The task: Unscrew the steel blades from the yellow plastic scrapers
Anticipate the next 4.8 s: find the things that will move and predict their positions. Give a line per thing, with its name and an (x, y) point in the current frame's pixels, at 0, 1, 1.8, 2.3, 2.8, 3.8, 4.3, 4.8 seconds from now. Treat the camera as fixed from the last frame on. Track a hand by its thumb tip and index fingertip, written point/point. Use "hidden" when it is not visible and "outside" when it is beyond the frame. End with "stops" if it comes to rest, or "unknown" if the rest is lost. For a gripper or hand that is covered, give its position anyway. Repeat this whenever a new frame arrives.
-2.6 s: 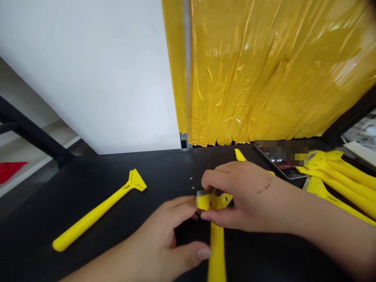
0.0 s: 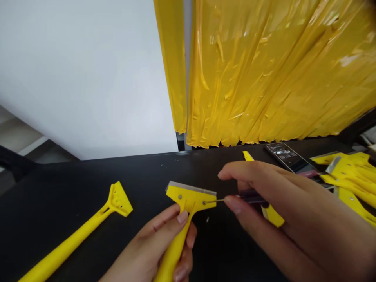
yellow plastic scraper: (174, 251) (170, 260) (175, 265) (178, 269) (182, 270) (182, 275) stops
small red and black screwdriver: (244, 199) (242, 203) (237, 209) (237, 211) (260, 218) (251, 223) (237, 219) (240, 220)
yellow clamp plate with steel blade: (192, 190) (197, 195) (207, 204) (212, 211) (214, 206) (215, 213) stops
left hand: (190, 211)/(191, 236) (187, 216)/(197, 238) (197, 228)/(201, 231) (203, 235)/(208, 246) (206, 245)/(209, 259) (210, 251)/(215, 240) (209, 251)/(209, 257) (209, 250)/(208, 258)
right hand: (241, 193)/(219, 179) (242, 204)/(218, 188) (245, 210)/(227, 209) (242, 211)/(217, 205) (257, 210)/(227, 194) (246, 214)/(217, 206) (251, 219)/(218, 211) (247, 221)/(216, 214)

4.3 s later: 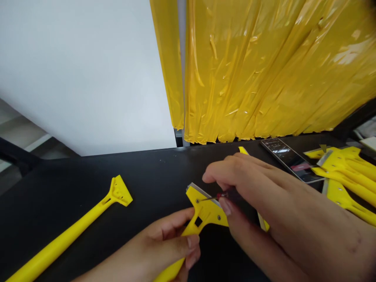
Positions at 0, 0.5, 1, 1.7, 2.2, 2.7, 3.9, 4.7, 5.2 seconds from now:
yellow plastic scraper: (178, 259) (177, 257) (162, 219) hidden hidden (59, 238) stops
yellow plastic scraper: (265, 223) (265, 223) (265, 223) (265, 223) (343, 253) hidden (163, 263) (165, 262) (164, 266)
small red and black screwdriver: (223, 197) (227, 197) (258, 173) hidden hidden hidden (229, 201) (223, 195) (222, 200)
yellow clamp plate with steel blade: (206, 195) (206, 194) (205, 188) (245, 167) stops
yellow clamp plate with steel blade: hidden hidden hidden (261, 212) (263, 214) (170, 207) (189, 193) (189, 191) (191, 190)
left hand: (201, 232)/(202, 238) (201, 231)/(201, 239) (181, 223)/(184, 189) unknown
right hand: (236, 197)/(207, 190) (233, 199)/(205, 193) (229, 180)/(227, 178) (244, 168)/(257, 171) (305, 224)/(286, 215) (215, 249)/(218, 258) (226, 202)/(220, 214) (231, 190)/(212, 189) (232, 203)/(217, 197)

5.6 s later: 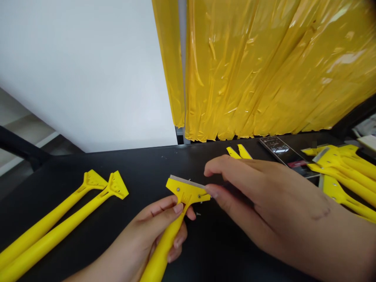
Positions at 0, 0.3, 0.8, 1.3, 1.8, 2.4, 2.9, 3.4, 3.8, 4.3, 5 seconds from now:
yellow plastic scraper: (165, 244) (165, 242) (167, 242) (167, 241) (166, 242) (166, 249) (168, 250) (168, 250) (173, 257) (170, 257) (169, 258)
small red and black screwdriver: (213, 192) (215, 188) (221, 181) (219, 181) (217, 187) (221, 181) (213, 189) (212, 191) (214, 197) stops
yellow clamp plate with steel blade: (190, 183) (189, 184) (189, 183) (188, 182) (188, 182) (194, 186) (192, 186) (192, 186) (201, 192) (202, 192) (206, 197)
left hand: (184, 202)/(193, 217) (184, 201)/(192, 215) (184, 201)/(193, 213) (183, 201)/(192, 213) (183, 202)/(192, 214) (190, 209)/(195, 224) (192, 209)/(197, 226) (193, 210)/(197, 229) (200, 224)/(200, 226) (198, 227)/(198, 222) (198, 226)/(198, 219)
right hand: (223, 186)/(210, 188) (224, 186)/(205, 180) (228, 188)/(208, 176) (227, 187)/(207, 175) (227, 187)/(204, 168) (226, 191)/(210, 179) (223, 200)/(200, 195) (221, 200)/(201, 197) (231, 205)/(211, 204) (223, 193)/(202, 190) (222, 194)/(205, 183)

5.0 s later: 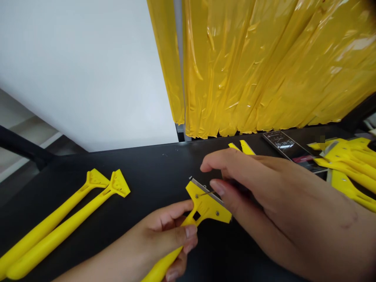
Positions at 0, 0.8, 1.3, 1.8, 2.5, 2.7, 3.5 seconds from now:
yellow plastic scraper: (170, 255) (172, 253) (170, 252) (170, 251) (163, 252) (155, 232) (114, 216)
small red and black screwdriver: (215, 192) (215, 191) (218, 189) (221, 190) (255, 170) (254, 163) hidden
yellow clamp plate with steel blade: (207, 193) (205, 190) (203, 188) (203, 188) (205, 187) (195, 177) (240, 160)
left hand: (199, 223)/(200, 216) (198, 224)/(198, 221) (198, 222)/(197, 222) (199, 222)/(198, 224) (191, 209)/(194, 212) (183, 210)/(184, 191) (147, 198)/(156, 179)
right hand: (222, 191)/(205, 179) (233, 192)/(204, 180) (230, 195)/(203, 181) (206, 196)/(187, 176) (239, 173)/(222, 159) (228, 170)/(223, 173) (249, 173)/(257, 179)

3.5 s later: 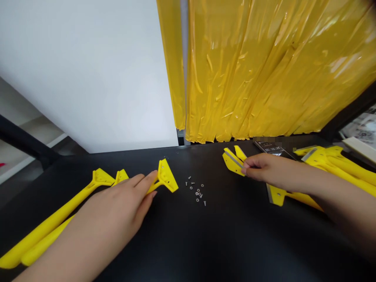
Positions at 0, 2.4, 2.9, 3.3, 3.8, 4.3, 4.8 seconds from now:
yellow plastic scraper: (126, 205) (114, 214) stops
yellow plastic scraper: (307, 201) (173, 246) (172, 242) stops
left hand: (153, 192)/(159, 178) (190, 203)/(189, 224) (192, 202)/(187, 222) unknown

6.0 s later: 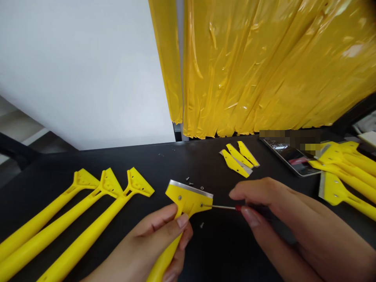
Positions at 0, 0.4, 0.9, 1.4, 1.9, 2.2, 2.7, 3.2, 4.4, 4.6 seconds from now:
yellow plastic scraper: (167, 254) (167, 254) (174, 257) (176, 257) (181, 257) (181, 257) (180, 258) (182, 258) (178, 258) (177, 258)
small red and black screwdriver: (246, 209) (245, 211) (241, 224) (232, 218) (236, 222) (231, 221) (240, 217) (249, 215) (244, 213) (243, 217)
left hand: (187, 211)/(185, 241) (190, 212)/(184, 242) (196, 224)/(191, 237) (198, 226)/(197, 248) (206, 230)/(207, 229) (201, 235)/(206, 232) (197, 232)/(199, 210) (198, 238)/(205, 220) (199, 233)/(210, 218) (211, 220)/(217, 206)
right hand: (251, 212)/(231, 201) (252, 218)/(233, 217) (260, 236)/(240, 239) (250, 227)/(233, 229) (253, 225)/(236, 231) (254, 228)/(237, 233) (259, 219)/(239, 223) (256, 214)/(241, 214) (253, 213)/(236, 214) (253, 214)/(237, 216)

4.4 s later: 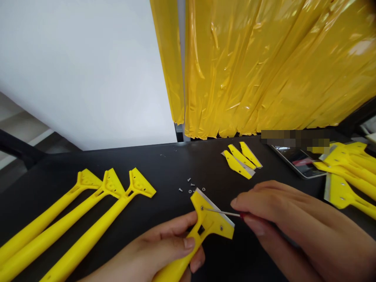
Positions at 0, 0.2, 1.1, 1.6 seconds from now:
left hand: (200, 236)/(211, 220) (213, 223)/(219, 208) (194, 233)/(211, 224) (195, 235)/(211, 225)
right hand: (256, 217)/(239, 217) (256, 217)/(240, 219) (256, 218)/(236, 220) (257, 220)/(242, 224)

